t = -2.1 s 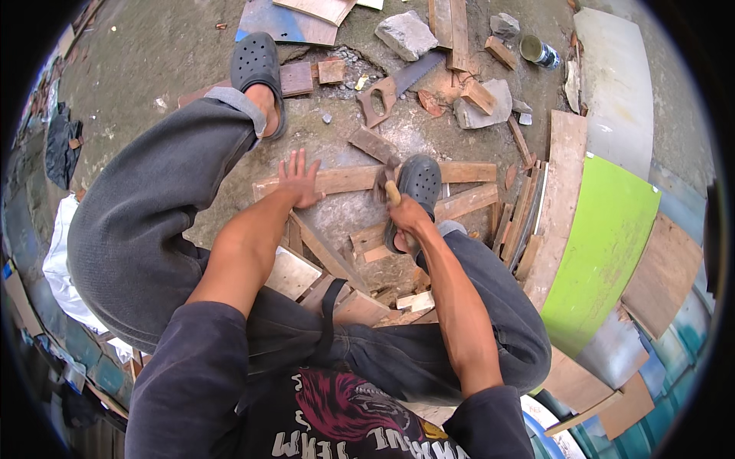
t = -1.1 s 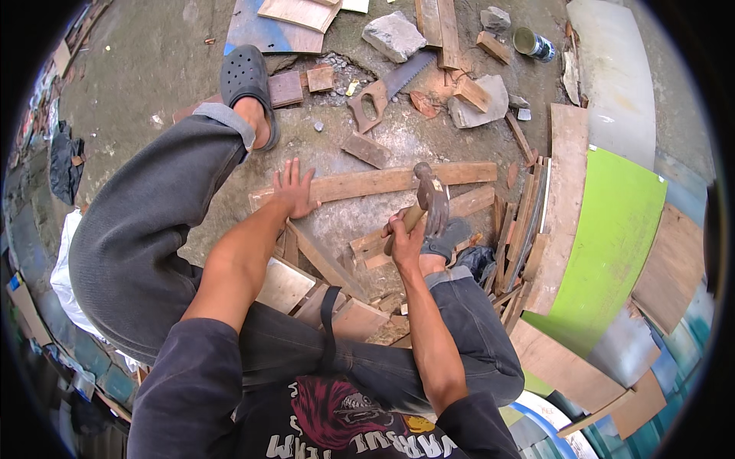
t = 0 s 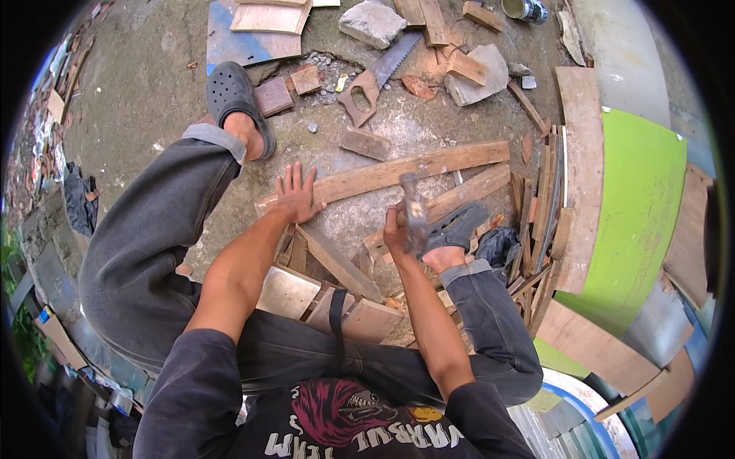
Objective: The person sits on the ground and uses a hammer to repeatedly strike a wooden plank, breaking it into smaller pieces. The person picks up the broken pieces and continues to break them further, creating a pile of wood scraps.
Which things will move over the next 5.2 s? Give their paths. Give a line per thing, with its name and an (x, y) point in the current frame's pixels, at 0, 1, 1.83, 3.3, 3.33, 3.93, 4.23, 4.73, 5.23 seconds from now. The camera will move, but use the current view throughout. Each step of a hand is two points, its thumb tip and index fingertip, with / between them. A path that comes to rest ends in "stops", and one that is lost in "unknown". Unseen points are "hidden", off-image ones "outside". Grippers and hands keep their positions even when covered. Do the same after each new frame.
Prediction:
claw hammer with wooden handle: (410, 218) (459, 278) (427, 295) (424, 289) (424, 287) (428, 275) (430, 269) (450, 221) (444, 172)
long wooden plank: (379, 174) (384, 161) (395, 161) (371, 171) (363, 170) (348, 177) (350, 175) (340, 187) (347, 189)
left hand: (324, 206)/(311, 168) (273, 175)/(254, 182) (311, 183)/(307, 169) (317, 201)/(319, 173) (311, 201)/(312, 175) (351, 189)/(363, 164) (357, 197)/(370, 160) (376, 211)/(367, 161) (376, 219)/(368, 169)
right hand: (387, 209)/(388, 213) (453, 310)/(466, 308) (442, 323)/(443, 317) (437, 311)/(434, 308) (436, 310)/(436, 307) (421, 294)/(440, 293) (434, 293)/(444, 279) (466, 233)/(467, 230) (463, 172)/(468, 179)

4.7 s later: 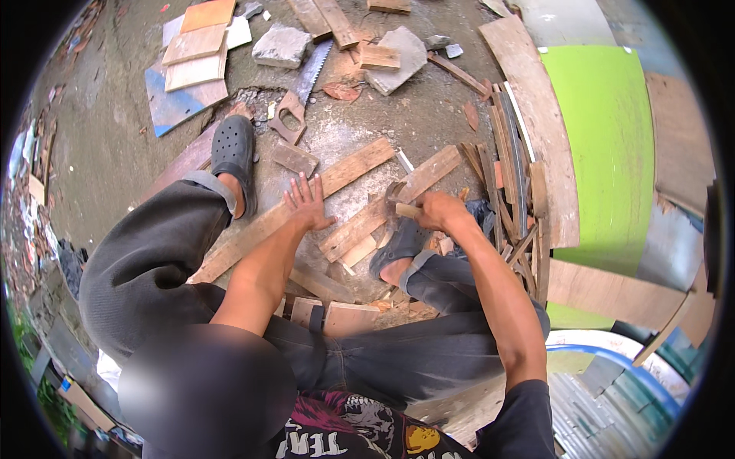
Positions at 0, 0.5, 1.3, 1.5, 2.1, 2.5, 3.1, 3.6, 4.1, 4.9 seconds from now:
claw hammer with wooden handle: (404, 209) (386, 164) (386, 159) (387, 160) (384, 170) (385, 164) (392, 163) (387, 157) (386, 159) (387, 167)
right hand: (423, 216)/(425, 213) (403, 157)/(413, 163) (404, 149)/(417, 158) (406, 157)/(412, 157) (400, 174)/(408, 174) (404, 156)/(407, 151) (409, 161)/(411, 165) (395, 146)/(392, 140) (396, 142)/(394, 138) (400, 177)/(404, 179)

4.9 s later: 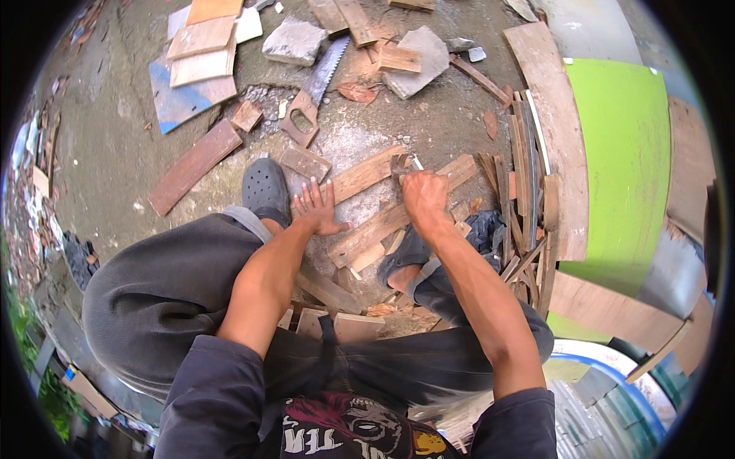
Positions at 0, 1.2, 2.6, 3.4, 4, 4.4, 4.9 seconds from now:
claw hammer with wooden handle: (401, 176) (464, 302) (405, 260) (399, 187) (394, 184) (430, 186) (441, 262)
long wooden plank: (314, 201) (350, 231) (330, 188) (320, 198) (315, 198) (321, 198) (337, 187)
left hand: (352, 228)/(327, 182) (482, 261)/(475, 259) (363, 192)/(378, 157) (337, 220)/(338, 186) (336, 234)/(331, 197) (334, 226)/(332, 194) (343, 186)/(345, 179)
right hand: (414, 188)/(417, 189) (452, 326)/(465, 325) (409, 287)/(418, 280) (389, 203)/(391, 214) (385, 201)/(386, 208) (439, 222)/(445, 222) (456, 286)/(457, 282)

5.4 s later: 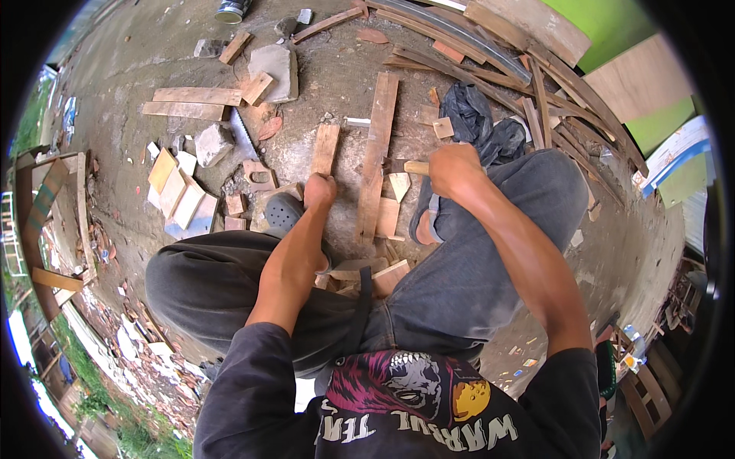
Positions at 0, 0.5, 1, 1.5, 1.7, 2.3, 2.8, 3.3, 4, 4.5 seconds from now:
claw hammer with wooden handle: (411, 168) (414, 170) (409, 171) (406, 170) (402, 172) (379, 180) (369, 173) (373, 175) (368, 173) (333, 174)
long wooden plank: (318, 184) (320, 179) (320, 178) (319, 188) (319, 193) (317, 198) (309, 205) (317, 201) stops
left hand: (330, 178)/(325, 180) (329, 179)/(321, 181) (331, 181)/(327, 183) (328, 175)/(326, 174) (327, 177)/(328, 175) (335, 178)/(333, 172) (330, 191)/(325, 173) (337, 179)/(335, 176) (328, 197)/(312, 175) (327, 198)/(325, 181)
right hand: (443, 179)/(443, 176) (443, 181)/(444, 177) (439, 184)/(440, 182) (439, 189)/(435, 180) (432, 182)/(434, 180) (410, 187)/(412, 182) (399, 186)/(400, 182) (401, 185)/(404, 178) (394, 181)/(395, 171) (345, 166)/(352, 166)

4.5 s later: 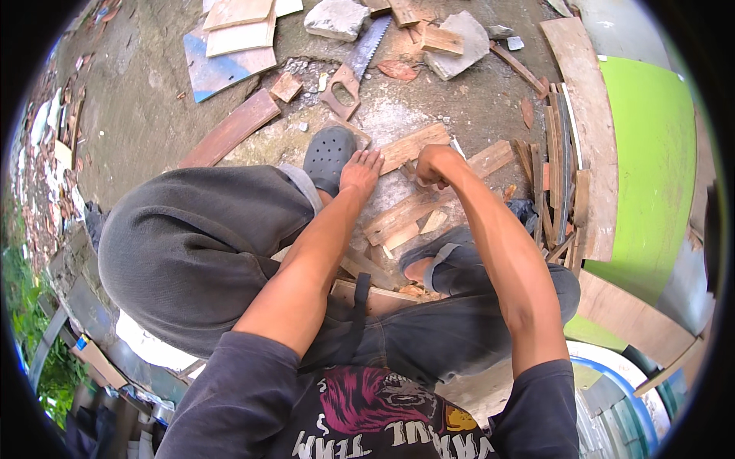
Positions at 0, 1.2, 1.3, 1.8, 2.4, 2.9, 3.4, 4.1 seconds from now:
claw hammer with wooden handle: (413, 171) (413, 172) (415, 175) (455, 198) (529, 298) (491, 305) (463, 288) (462, 276)
long wooden plank: (358, 169) (359, 172) (358, 172) (367, 169) (409, 191) stops
left hand: (372, 171)/(381, 155) (372, 170)/(381, 155) (372, 171)/(382, 155) (381, 168)/(381, 155) (554, 243)/(536, 245) (497, 260)/(485, 251) (498, 135)/(483, 126) (392, 202)/(391, 167)
right hand: (431, 178)/(436, 183) (425, 174)/(431, 176) (429, 181)/(432, 179) (468, 227)/(469, 212) (504, 326)/(525, 316) (474, 327)/(486, 319) (453, 310)/(452, 306) (462, 297)/(459, 294)

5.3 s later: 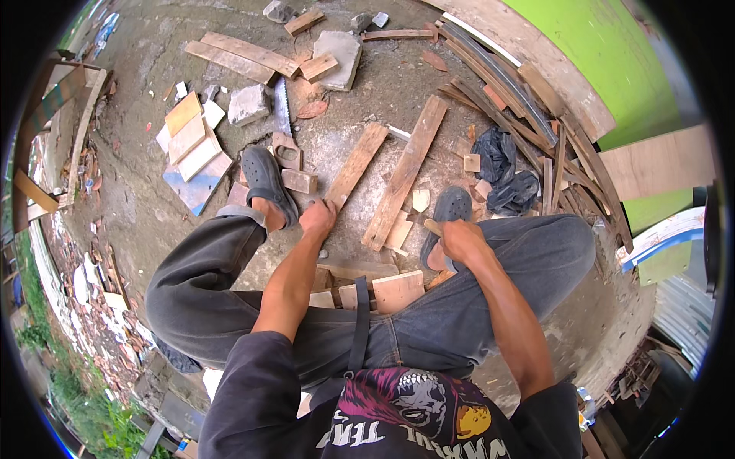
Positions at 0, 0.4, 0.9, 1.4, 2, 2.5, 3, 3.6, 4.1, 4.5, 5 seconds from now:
claw hammer with wooden handle: (431, 225) (429, 221) (432, 219) (432, 208) (421, 212) (449, 209) (484, 206) (550, 218) (543, 237) (548, 236) (516, 220)
long wooden plank: (330, 204) (329, 201) (347, 199) (428, 106) (409, 126) (271, 131) (245, 180) (293, 177) (358, 259) (360, 263) (312, 286)
left hand: (332, 202)/(320, 205) (333, 205)/(317, 206) (352, 212)/(330, 193) (406, 125)/(371, 106) (397, 130)/(363, 109) (292, 121)/(277, 118) (172, 189)/(190, 166) (177, 175)/(196, 145) (189, 169)/(211, 133) (189, 172)/(217, 130) (171, 167)/(200, 131)
right hand: (448, 237)/(447, 237) (443, 238)/(446, 235) (448, 232)/(449, 231) (447, 223)/(443, 219) (437, 225)/(436, 219) (442, 234)/(441, 228) (496, 228)/(504, 207) (536, 247)/(534, 215) (516, 259)/(517, 233) (515, 253)/(520, 235) (499, 235)/(497, 231)

